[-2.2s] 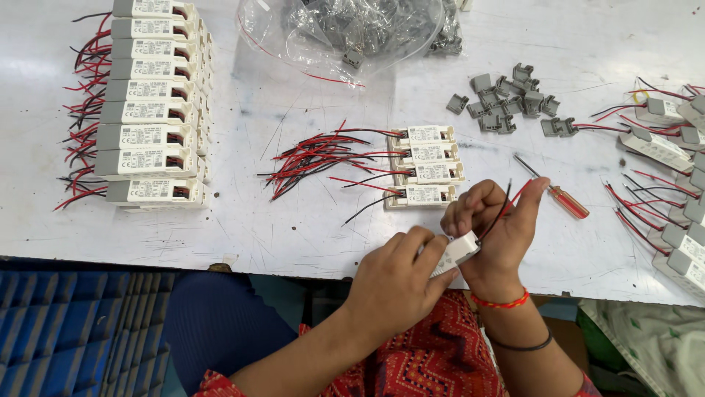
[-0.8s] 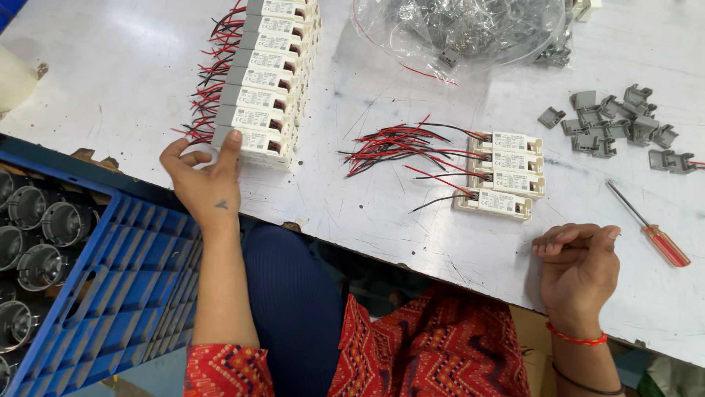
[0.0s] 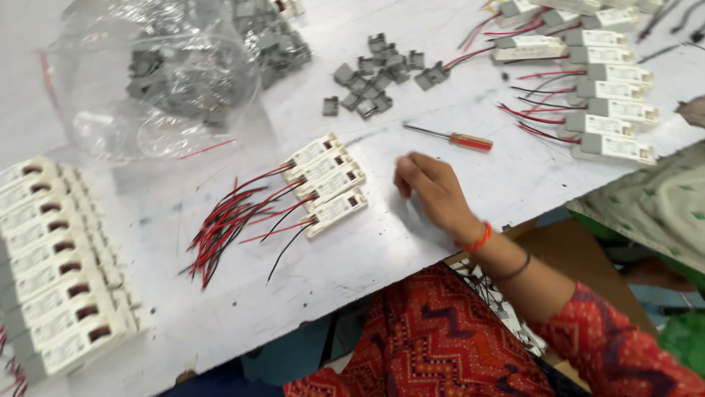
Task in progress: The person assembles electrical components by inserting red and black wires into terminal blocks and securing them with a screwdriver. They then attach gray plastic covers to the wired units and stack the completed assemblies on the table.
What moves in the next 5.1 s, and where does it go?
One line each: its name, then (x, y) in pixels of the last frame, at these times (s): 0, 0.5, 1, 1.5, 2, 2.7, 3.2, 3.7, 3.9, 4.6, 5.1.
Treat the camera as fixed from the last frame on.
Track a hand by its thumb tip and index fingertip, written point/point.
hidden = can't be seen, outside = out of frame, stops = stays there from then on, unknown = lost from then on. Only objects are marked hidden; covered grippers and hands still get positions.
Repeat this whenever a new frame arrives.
white LED driver with wires: (336, 213) (336, 213) (336, 213) (335, 217) (351, 221) (366, 226) (378, 226) (370, 236) (369, 234) (378, 228) (381, 227)
gray plastic cover: hidden (375, 110) (421, 189) (420, 193) (442, 211) (434, 206) (413, 208) (335, 251) (332, 248) (343, 247) (345, 247)
left hand: (351, 302)/(339, 303) (369, 314)/(356, 308) (353, 300)/(338, 285) (309, 242)/(305, 238) (318, 250)/(316, 247) (328, 262)/(329, 255) (333, 263)/(331, 255) (336, 258)/(335, 252) (339, 260)/(335, 256) stops
right hand: (403, 159)/(400, 185) (362, 139)/(372, 126) (424, 203)/(424, 179) (415, 205)/(422, 188) (438, 195)/(442, 166) (438, 208)/(442, 191) (407, 211)/(414, 201) (355, 272)/(338, 260) (352, 260)/(333, 252) (356, 261)/(341, 245) (360, 259)/(343, 243)

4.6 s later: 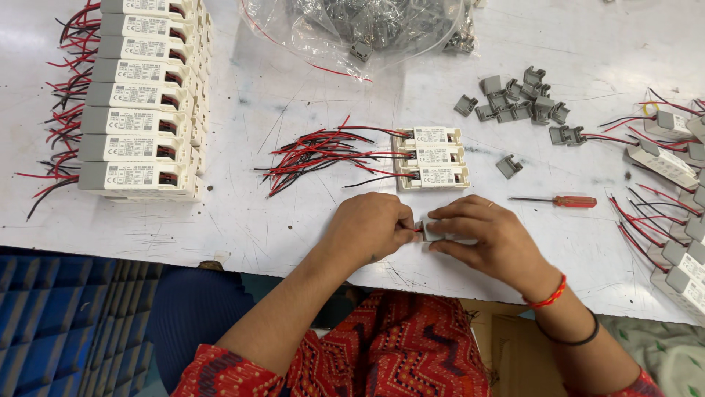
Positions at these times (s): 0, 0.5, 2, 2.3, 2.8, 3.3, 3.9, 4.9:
white LED driver with wires: (446, 232) (448, 234) (433, 240) (444, 244) (454, 258) (456, 258) (443, 242) outside
gray plastic cover: (431, 229) (432, 231) (416, 241) (452, 235) hidden hidden hidden outside
left hand: (411, 239)/(406, 233) (413, 241)/(406, 231) (427, 250)/(427, 217) (456, 267)/(423, 192) (433, 277)/(429, 260) (434, 275)/(430, 255) (445, 266)/(428, 236) outside
right hand: (434, 249)/(432, 227) (439, 250)/(435, 226) (437, 250)/(441, 224) (472, 237)/(457, 212) (538, 202)/(485, 238) (545, 188)/(486, 226) (493, 188)/(463, 212) (483, 186)/(452, 206)

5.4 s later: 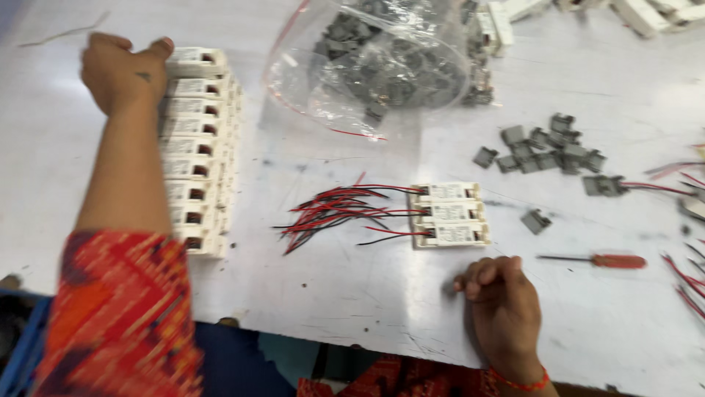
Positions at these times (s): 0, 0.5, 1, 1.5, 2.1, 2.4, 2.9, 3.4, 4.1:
white LED driver with wires: (189, 60) (182, 81) stops
white LED driver with wires: (451, 235) (450, 243) (454, 266) (446, 280) (451, 279) (471, 291) (493, 296) (459, 312) (482, 300)
gray plastic cover: (149, 62) (150, 80) stops
gray plastic cover: (536, 221) (533, 234) (492, 258) (433, 283) (432, 286) (447, 299) hidden hidden hidden
left hand: (172, 40)/(131, 47) (409, 265)/(415, 262) (414, 286)/(418, 283) (414, 286)/(418, 285) (411, 289)/(419, 288) (421, 308)/(413, 297) (415, 317)/(409, 301) (460, 316)/(425, 251) (463, 352)/(442, 323)
right hand: (520, 262)/(486, 282) (526, 241)/(542, 223) (488, 262)/(503, 253) (441, 310)/(431, 288) (437, 310)/(429, 291) (573, 283)/(467, 239) (496, 222)/(456, 249) (507, 233)/(460, 284) (536, 221)/(491, 274)

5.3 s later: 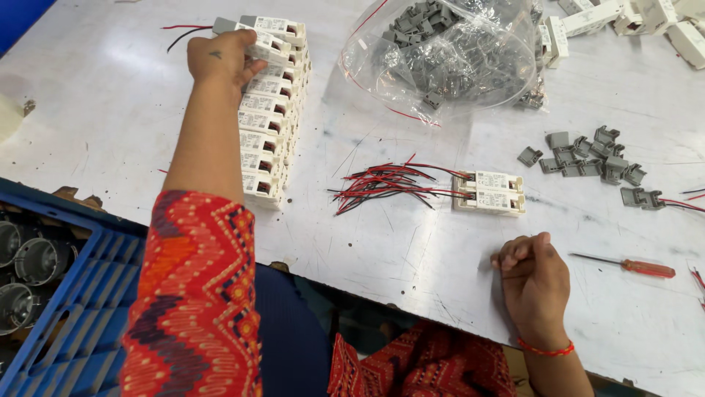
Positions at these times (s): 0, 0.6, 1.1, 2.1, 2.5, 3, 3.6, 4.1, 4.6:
white LED driver with wires: (256, 43) (270, 51) (279, 48) hidden hidden hidden hidden (275, 42) (275, 42)
gray plastic cover: (225, 26) (247, 37) hidden hidden hidden hidden hidden (251, 37) (251, 37)
bunch of gray plastic covers: hidden hidden hidden hidden hidden hidden hidden (622, 204) (641, 165)
left hand: (249, 31)/(242, 36) (261, 43)/(233, 42) (260, 44)/(253, 36) (371, 291)/(356, 280) (362, 286)/(346, 267) (359, 293)/(340, 261) (360, 292)/(341, 267) (407, 321)/(397, 276) (468, 286)/(464, 267)
right hand: (548, 236)/(525, 257) (544, 235)/(519, 256) (548, 239)/(520, 261) (584, 342)/(558, 337) (609, 340)/(571, 329) outside outside (686, 394)/(646, 386) (643, 168)/(633, 169)

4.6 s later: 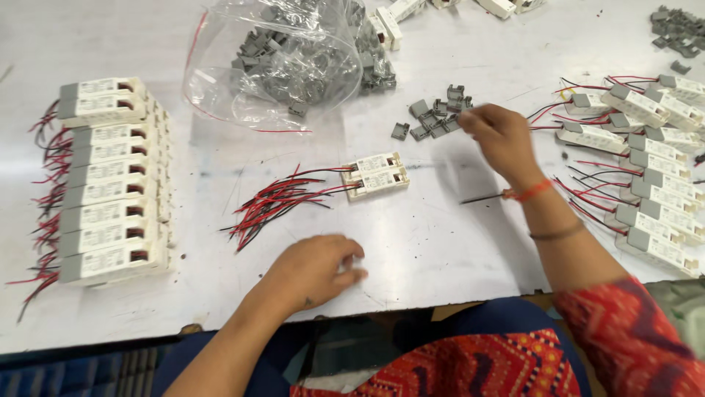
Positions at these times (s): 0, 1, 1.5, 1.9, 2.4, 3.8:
white LED driver with wires: (378, 182) (380, 254) (372, 254) (372, 255) (374, 255) (387, 256)
white LED driver with wires: (373, 165) (363, 235) (322, 240) (347, 239) stops
gray plastic cover: hidden (382, 248) (354, 254) (348, 255) (356, 255) (351, 237)
bunch of gray plastic covers: (454, 116) (434, 166) stops
left hand: (362, 277)/(357, 260) (353, 266)/(354, 261) (350, 268)/(349, 266) (348, 269)/(347, 267) (352, 267)/(348, 265) (328, 234)/(317, 208)
right hand: (464, 116)/(461, 119) (397, 266)/(377, 240) (370, 271)/(350, 242) (364, 269)/(344, 244) (363, 268)/(351, 244) (392, 183)/(403, 133)

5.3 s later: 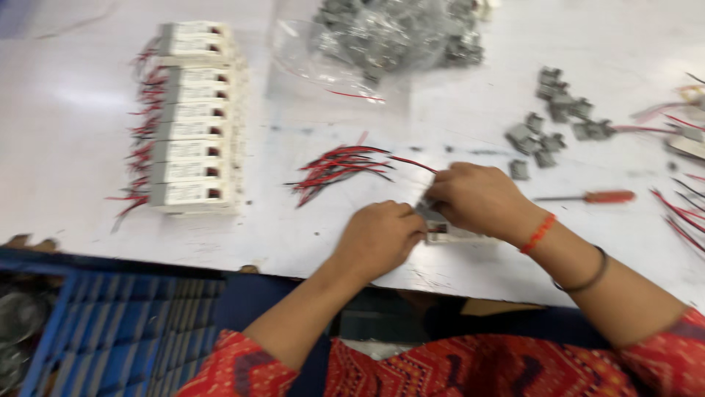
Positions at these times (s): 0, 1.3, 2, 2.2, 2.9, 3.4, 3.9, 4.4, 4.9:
white LED driver with wires: (454, 233) (443, 220) (436, 217) (432, 220) (448, 204) (469, 225) (479, 233) (316, 144) (185, 62)
gray plastic cover: (430, 211) (426, 220) (422, 218) (418, 224) (434, 194) hidden hidden hidden (149, 50)
left hand: (421, 236)/(417, 233) (405, 225)/(407, 220) (427, 234)/(416, 211) (424, 237)/(415, 209) (421, 213)/(384, 161) (465, 247)/(442, 213) (475, 252)/(452, 239) (328, 148)/(320, 139) (166, 45)/(160, 59)
right hand: (439, 207)/(431, 201) (438, 234)/(426, 211) (432, 238)/(427, 201) (434, 237)/(422, 207) (449, 193)/(437, 172) (524, 128)/(488, 190) (533, 124)/(495, 183) (510, 121)/(471, 165) (494, 127)/(467, 164)

